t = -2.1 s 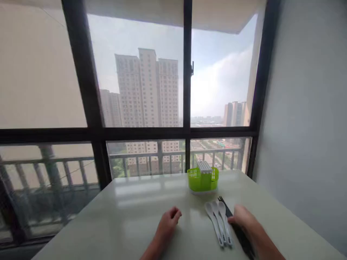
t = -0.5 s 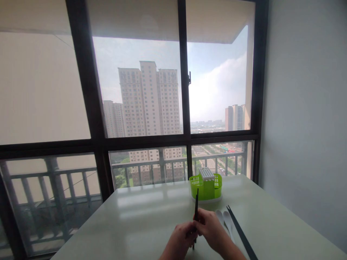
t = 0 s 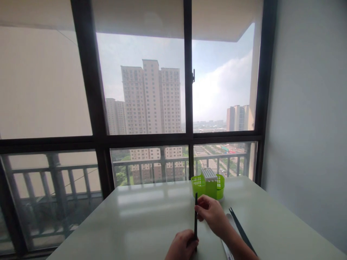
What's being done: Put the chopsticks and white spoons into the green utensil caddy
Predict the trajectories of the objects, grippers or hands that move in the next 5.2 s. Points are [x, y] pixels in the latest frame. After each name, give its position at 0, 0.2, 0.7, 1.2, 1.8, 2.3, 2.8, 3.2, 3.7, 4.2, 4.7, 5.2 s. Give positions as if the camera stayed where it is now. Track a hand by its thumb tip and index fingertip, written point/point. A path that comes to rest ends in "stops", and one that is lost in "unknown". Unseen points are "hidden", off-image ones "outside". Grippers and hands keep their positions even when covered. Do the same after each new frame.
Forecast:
pair of black chopsticks: [196, 220] [193, 213] [199, 172] [200, 177] stops
pair of black chopsticks: [241, 232] [241, 232] [241, 232] [241, 232] [241, 232] [242, 237] [242, 236] [203, 212] [194, 221] [192, 219] [198, 166] [198, 176]
left hand: [194, 244]/[198, 245] [194, 239]/[197, 237] [193, 234]/[194, 232] [193, 236]/[196, 235] [192, 233]/[195, 235] [192, 233]/[193, 238] [192, 232]/[193, 238] [195, 236]/[197, 232] [193, 239]/[195, 243] [192, 239]/[195, 244] [190, 228]/[188, 217] [190, 234]/[190, 220]
right hand: [195, 209]/[196, 209] [191, 192]/[194, 194] [199, 160]/[200, 161] [197, 166]/[200, 168] [228, 191]/[231, 194] [242, 231]/[240, 231] [244, 224]/[239, 227] [203, 211]/[203, 214] [195, 225]/[193, 228] [190, 201]/[191, 204] [199, 152]/[200, 154] [196, 165]/[197, 167]

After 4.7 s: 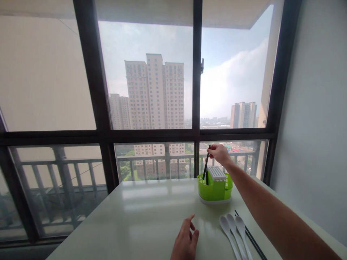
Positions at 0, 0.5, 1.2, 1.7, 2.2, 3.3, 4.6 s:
pair of black chopsticks: [206, 165] [204, 174] stops
pair of black chopsticks: [250, 235] [250, 235] [250, 235] [250, 235] [250, 235] [197, 223] [201, 207]
left hand: [196, 229]/[194, 217] [197, 235]/[196, 220] [196, 235]/[196, 221] [196, 233]/[196, 221] [196, 230]/[197, 221] [204, 240]/[204, 238] [198, 231]/[198, 231]
right hand: [207, 150]/[207, 151] [202, 163]/[204, 164] [203, 161]/[203, 160] [205, 162]/[200, 161] [248, 230]/[255, 231] [197, 224]/[198, 223] [199, 182]/[204, 186]

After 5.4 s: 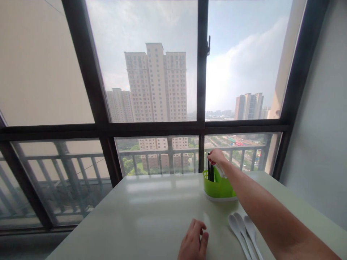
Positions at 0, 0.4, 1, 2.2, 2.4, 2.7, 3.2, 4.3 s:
white spoon: [253, 235] [253, 235] [253, 235] [236, 178] [222, 168] [215, 175] [218, 180] [218, 181]
white spoon: [245, 234] [245, 234] [245, 234] [245, 234] [245, 234] [245, 234] [245, 234] [254, 229]
left hand: [206, 232]/[207, 233] [206, 231]/[207, 233] [204, 230]/[206, 232] [203, 226]/[196, 239] [204, 226]/[197, 241] stops
right hand: [206, 158]/[208, 159] [208, 155]/[208, 156] [223, 172]/[224, 175] [246, 165]/[243, 164] [228, 163]/[223, 162] [217, 174]/[213, 174] [225, 182]/[216, 179] [246, 203]/[242, 202]

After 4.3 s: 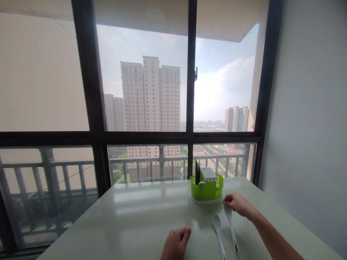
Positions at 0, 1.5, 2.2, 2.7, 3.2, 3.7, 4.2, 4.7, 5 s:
white spoon: [231, 225] [201, 182] stops
white spoon: [220, 235] [220, 235] [217, 239] [199, 169] [197, 178] stops
left hand: [189, 229]/[182, 242] [189, 228]/[183, 242] [190, 228]/[183, 242] [191, 229]/[185, 245] [190, 228]/[185, 245] [190, 228]/[183, 243] [191, 231]/[195, 232] [188, 228]/[190, 229] [189, 229]/[189, 232]
right hand: [227, 204]/[223, 204] [211, 184]/[206, 183] [214, 222]/[210, 220] [205, 163]/[202, 164] [201, 176]/[198, 179] [207, 181]/[201, 181] [187, 247]/[187, 247] [204, 197]/[207, 191] [205, 176]/[215, 170]

